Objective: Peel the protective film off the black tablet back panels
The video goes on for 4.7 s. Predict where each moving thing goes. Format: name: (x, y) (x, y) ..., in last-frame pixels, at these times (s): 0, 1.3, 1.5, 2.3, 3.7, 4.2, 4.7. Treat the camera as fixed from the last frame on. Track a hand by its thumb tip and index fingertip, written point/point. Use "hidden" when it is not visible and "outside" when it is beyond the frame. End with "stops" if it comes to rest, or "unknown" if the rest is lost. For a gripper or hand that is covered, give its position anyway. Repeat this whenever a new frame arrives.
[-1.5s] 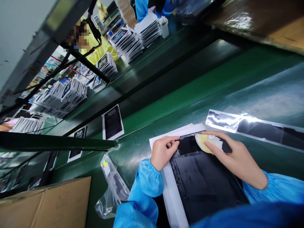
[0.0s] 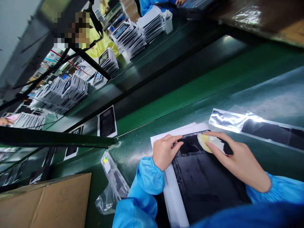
yellow and white wiping pad tool: (212, 143) (211, 143) (210, 143) (204, 147) hidden hidden outside
black tablet back panel on white sheet: (207, 179) (207, 179) (207, 179) (207, 179) (207, 179) (149, 120) hidden
small black film piece: (190, 144) (190, 145) (190, 145) (189, 146) hidden (149, 94) hidden
left hand: (181, 142)/(183, 137) (178, 144)/(179, 141) (178, 150)/(182, 144) (181, 158)/(186, 153) (190, 140)/(181, 121) (136, 115)/(139, 116) (166, 99)/(171, 92)

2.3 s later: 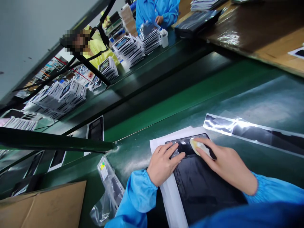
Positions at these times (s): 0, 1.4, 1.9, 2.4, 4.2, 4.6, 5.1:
yellow and white wiping pad tool: (200, 148) hidden hidden outside outside outside outside
black tablet back panel on white sheet: (204, 181) (204, 181) (150, 122) (182, 130) stops
small black film piece: (187, 148) hidden (149, 99) hidden hidden hidden hidden
clear liner strip with black film pieces: (254, 133) (254, 133) (254, 133) (254, 133) (270, 131) (269, 135) (275, 138)
left hand: (179, 159)/(184, 154) (187, 140)/(179, 123) (136, 118)/(139, 120) (164, 104)/(169, 98) (265, 138)/(266, 134) (265, 139)/(260, 140) (255, 133)/(262, 128)

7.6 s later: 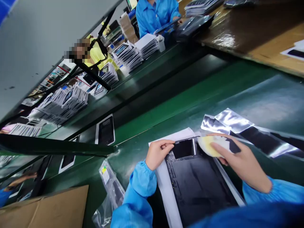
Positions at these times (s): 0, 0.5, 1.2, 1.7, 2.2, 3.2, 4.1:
yellow and white wiping pad tool: (215, 146) (203, 145) (203, 145) (202, 146) (200, 146) (199, 145) (212, 139)
left hand: (172, 146)/(175, 143) (173, 145)/(176, 143) (173, 145)/(176, 143) (174, 146)/(176, 142) (175, 147)/(176, 143) (169, 157)/(179, 151) (199, 166)/(203, 156)
right hand: (214, 143)/(210, 135) (202, 145)/(197, 137) (201, 146)/(196, 138) (199, 148)/(195, 140) (198, 148)/(194, 140) (193, 147)/(189, 139) (214, 137)/(209, 136)

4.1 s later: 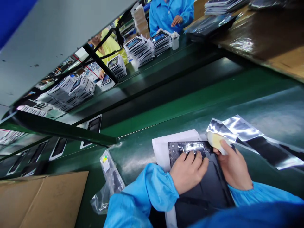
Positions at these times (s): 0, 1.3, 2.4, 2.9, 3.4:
yellow and white wiping pad tool: (219, 142) hidden hidden hidden (284, 182)
black tablet back panel on white sheet: (202, 187) (202, 187) hidden hidden (171, 95)

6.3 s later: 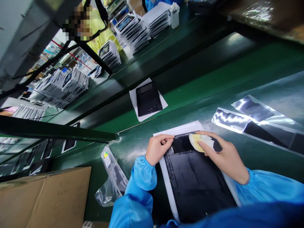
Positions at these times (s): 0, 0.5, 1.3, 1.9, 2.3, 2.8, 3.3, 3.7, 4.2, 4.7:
yellow and white wiping pad tool: (202, 142) (201, 142) (200, 142) (199, 143) (198, 143) (200, 139) (196, 145) (225, 143) (219, 164) (223, 160)
left hand: (171, 140)/(174, 138) (171, 140)/(175, 138) (173, 141)/(175, 138) (172, 146)/(173, 142) (168, 153)/(174, 146) (170, 156)/(175, 150) (170, 155)/(175, 150) (178, 142)/(178, 134) (180, 134)/(181, 134) (180, 134)/(183, 134)

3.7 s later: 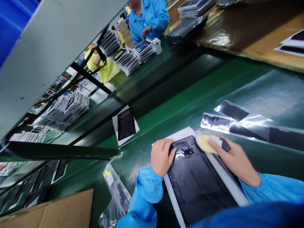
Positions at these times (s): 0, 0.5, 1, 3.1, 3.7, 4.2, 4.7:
yellow and white wiping pad tool: (211, 144) (210, 163) (213, 159) (261, 145) (259, 148) (266, 154) (231, 166)
black tablet back panel on white sheet: (197, 181) (197, 181) (197, 181) (163, 101) (155, 108) stops
small black film piece: (232, 111) (232, 111) (232, 111) (232, 111) (238, 115) (246, 110) (205, 148)
left hand: (174, 149)/(174, 141) (175, 141)/(175, 141) (174, 141)/(177, 141) (156, 100)/(153, 99) (236, 120)/(238, 109) (243, 116)/(246, 123) (193, 153)/(206, 143)
right hand: (210, 142)/(204, 137) (213, 159)/(203, 154) (212, 153)/(203, 149) (272, 143)/(258, 132) (263, 145)/(245, 139) (268, 149)/(249, 145) (234, 157)/(217, 145)

